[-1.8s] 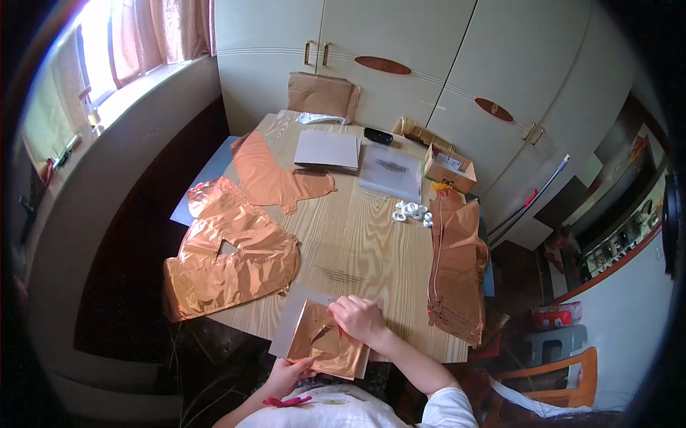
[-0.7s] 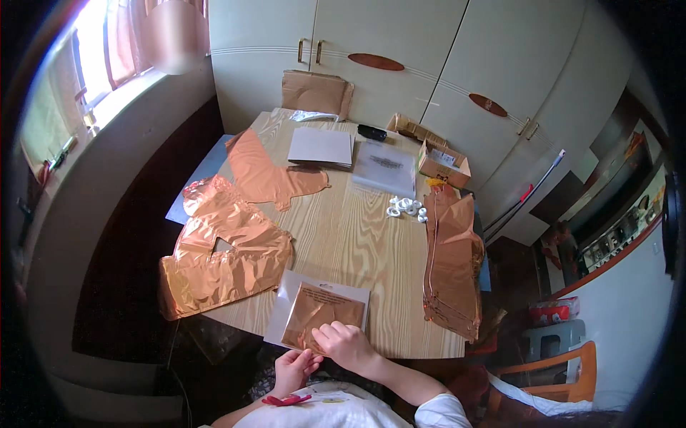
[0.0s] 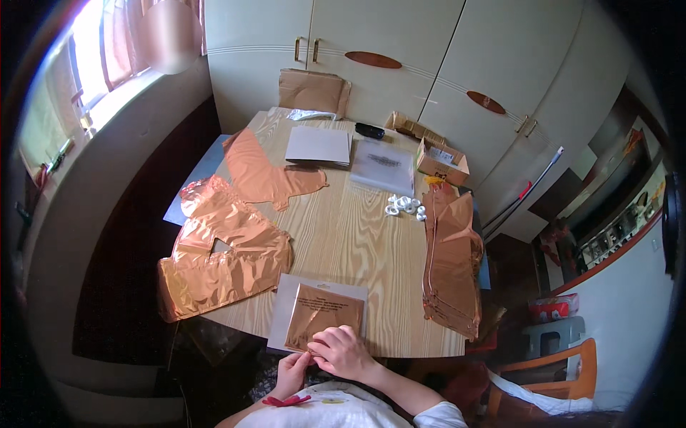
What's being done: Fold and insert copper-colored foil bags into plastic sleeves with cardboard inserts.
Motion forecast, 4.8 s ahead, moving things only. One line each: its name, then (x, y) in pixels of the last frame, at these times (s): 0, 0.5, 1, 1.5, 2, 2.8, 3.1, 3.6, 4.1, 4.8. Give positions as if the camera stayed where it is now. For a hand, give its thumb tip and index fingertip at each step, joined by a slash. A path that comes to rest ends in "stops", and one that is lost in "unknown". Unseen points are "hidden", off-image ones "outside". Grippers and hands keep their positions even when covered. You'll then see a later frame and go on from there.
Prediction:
folded copper foil bag: (325, 319) (328, 317) (333, 315) (338, 309) (343, 298) (346, 283) (336, 287) (342, 287) (338, 294) (334, 294)
clear plastic sleeve with cardboard insert: (318, 314) (323, 311) (328, 309) (332, 303) (335, 296) (348, 287) (336, 294) (331, 286) (331, 291) (326, 290)
left hand: (305, 353)/(314, 356) (307, 352)/(315, 355) (306, 366)/(304, 354) (308, 342)/(315, 326) (308, 322)/(316, 309) (307, 289)/(304, 284) (313, 292)/(311, 286) (308, 312)/(311, 293) (316, 331)/(313, 315) (342, 335)/(352, 310)
right hand: (316, 356)/(313, 346) (318, 352)/(315, 342) (341, 351)/(342, 332) (352, 343)/(347, 330) (364, 327)/(356, 317) (382, 234)/(381, 232) (350, 300)/(350, 295) (377, 284)/(373, 280) (369, 200)/(373, 194) (390, 332)/(389, 325)

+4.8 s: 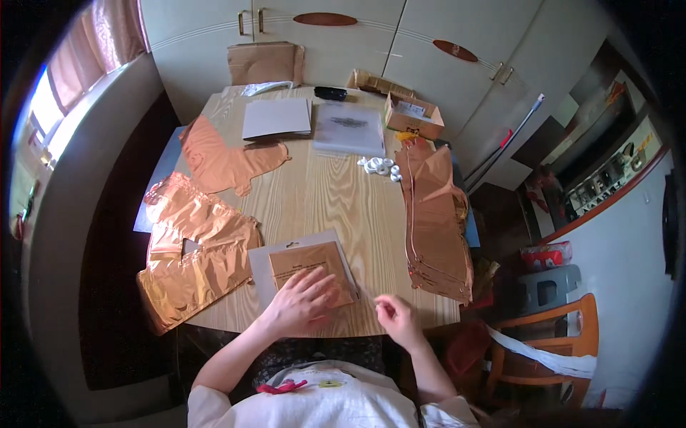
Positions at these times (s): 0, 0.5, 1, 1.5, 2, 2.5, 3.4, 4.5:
thin translucent straw: (370, 299) (365, 305) (360, 312) (362, 297) (346, 299) (334, 299) (225, 317) (235, 291)
left hand: (328, 319)/(334, 291) (323, 315)/(335, 286) (324, 307)/(334, 287) (327, 312)/(336, 286) (327, 314)/(336, 284) (321, 316)/(327, 289) (282, 334)/(282, 320) (268, 315)/(272, 301)
right hand: (377, 308)/(375, 302) (367, 333)/(364, 330) (357, 333)/(355, 329) (352, 318)/(354, 309) (362, 314)/(354, 304) (359, 317)/(354, 307) (295, 336)/(291, 331) (316, 316)/(310, 302)

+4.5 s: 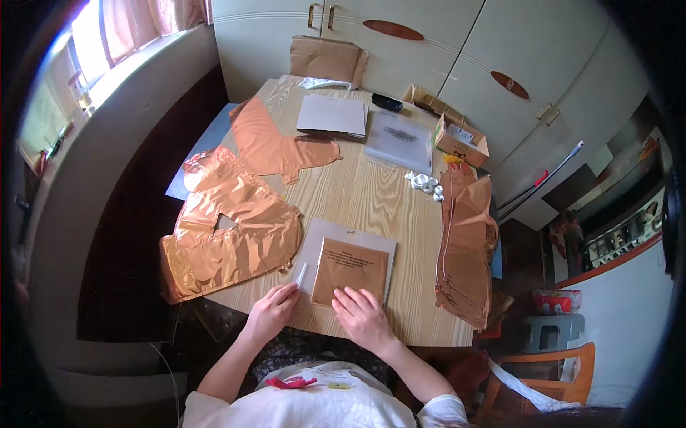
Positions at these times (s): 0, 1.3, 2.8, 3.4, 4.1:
folded copper foil bag: (350, 275) (357, 270) (364, 303) (364, 301) hidden
clear plastic sleeve with cardboard insert: (345, 269) (353, 262) (360, 234) stops
thin translucent straw: (301, 276) (327, 254) stops
left hand: (291, 305)/(298, 293) (313, 300)/(318, 288) (315, 308)/(326, 295) (324, 311)/(333, 290) (323, 319)/(335, 298)
right hand: (339, 315)/(336, 301) (360, 308)/(356, 296) (340, 304)/(338, 274) (334, 311)/(340, 267) unknown

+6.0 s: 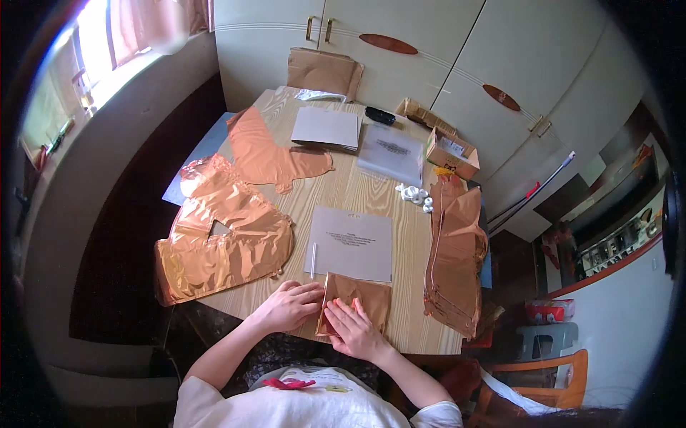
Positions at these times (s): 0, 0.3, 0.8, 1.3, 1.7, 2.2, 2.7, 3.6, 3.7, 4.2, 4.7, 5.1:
folded copper foil bag: (355, 307) (355, 307) (356, 307) (356, 308) (355, 309) (354, 309) (351, 309) (348, 308) (349, 309) (347, 313) (320, 319) (316, 321)
clear plastic sleeve with cardboard insert: (349, 244) (349, 244) (349, 244) (349, 244) (349, 244) (349, 244) (349, 244) (349, 244) (349, 244) (349, 244) (349, 244) (337, 255)
left hand: (311, 314)/(322, 303) (310, 318)/(320, 309) (310, 318)/(321, 302) (312, 318)/(322, 301) (331, 303)/(336, 280) (325, 304)/(328, 274) (342, 319)/(338, 277) (326, 338)/(332, 278) (322, 339)/(332, 278) (310, 344)/(323, 283) (311, 346)/(320, 344) (306, 348)/(314, 349)
right hand: (331, 336)/(326, 309) (330, 334)/(326, 307) (328, 328)/(331, 293) (326, 330)/(330, 289) (325, 332)/(336, 293) (323, 332)/(330, 292) (324, 333)/(337, 287) (369, 346)/(370, 284) (374, 347)/(372, 284) (372, 350)/(368, 287) (339, 344)/(348, 296) (338, 288)/(337, 267)

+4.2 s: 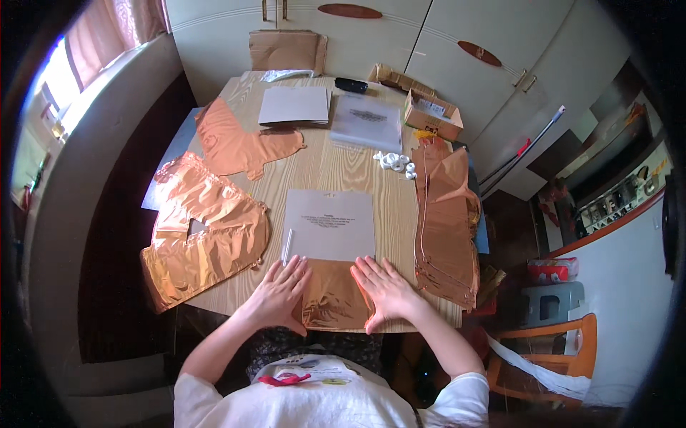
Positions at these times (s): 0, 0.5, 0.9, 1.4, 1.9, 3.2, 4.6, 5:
folded copper foil bag: (337, 295) (302, 310) (299, 312) (299, 310) (300, 311) (311, 265) (329, 276) (329, 276)
clear plastic sleeve with cardboard insert: (329, 225) (329, 225) (317, 236) (317, 242) (314, 244) (314, 252) (324, 264) (328, 262)
left hand: (303, 332)/(307, 267) (305, 333)/(315, 330) (301, 336)/(309, 336) (300, 332)/(307, 333) (302, 330)/(309, 337) (300, 315)/(302, 300) (290, 300)/(295, 291) (286, 302)/(288, 289)
right hand: (368, 331)/(355, 266) (332, 329)/(336, 277) (325, 270)/(321, 248) (334, 264)/(329, 259) (333, 271)/(330, 264) (328, 295)/(328, 286) (352, 305)/(345, 297) (360, 304)/(349, 296)

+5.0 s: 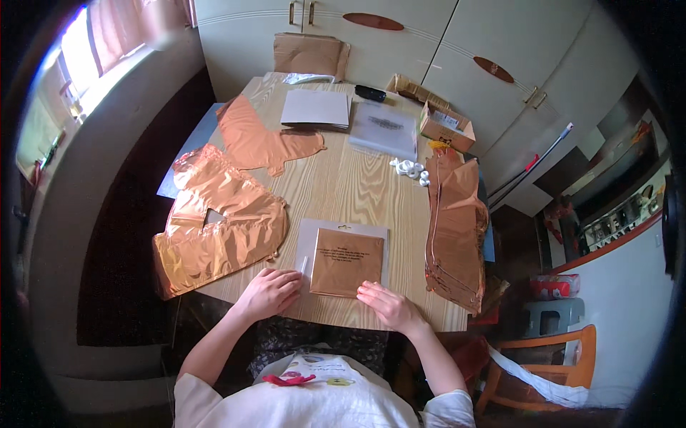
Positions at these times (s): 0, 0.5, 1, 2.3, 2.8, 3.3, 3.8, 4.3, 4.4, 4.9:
folded copper foil bag: (347, 264) (347, 264) (347, 264) (347, 264) (347, 264) (347, 264) (347, 264) (355, 281) (353, 290) (370, 317)
clear plastic sleeve with cardboard insert: (342, 259) (348, 256) (348, 256) (340, 279) (341, 279) (341, 276) (339, 274) (335, 283) (333, 291) (350, 308)
thin translucent straw: (302, 267) (302, 267) (302, 267) (302, 267) (302, 267) (302, 267) (302, 267) (321, 277) (321, 288) hidden
left hand: (298, 296)/(300, 284) (302, 299)/(302, 292) (303, 307)/(306, 296) (289, 318)/(288, 315) (292, 306)/(290, 306) (293, 306)/(294, 293) (317, 320)/(320, 298) (287, 323)/(287, 299) (285, 332)/(285, 311) (287, 322)/(291, 322)
right hand: (370, 303)/(360, 294) (347, 307)/(341, 300) (314, 313)/(315, 312) (380, 335)/(381, 317) (378, 317)/(384, 322) (374, 318)/(370, 310) (362, 321)/(354, 309) (381, 331)/(374, 323) (380, 336)/(373, 329) (398, 317)/(415, 298)

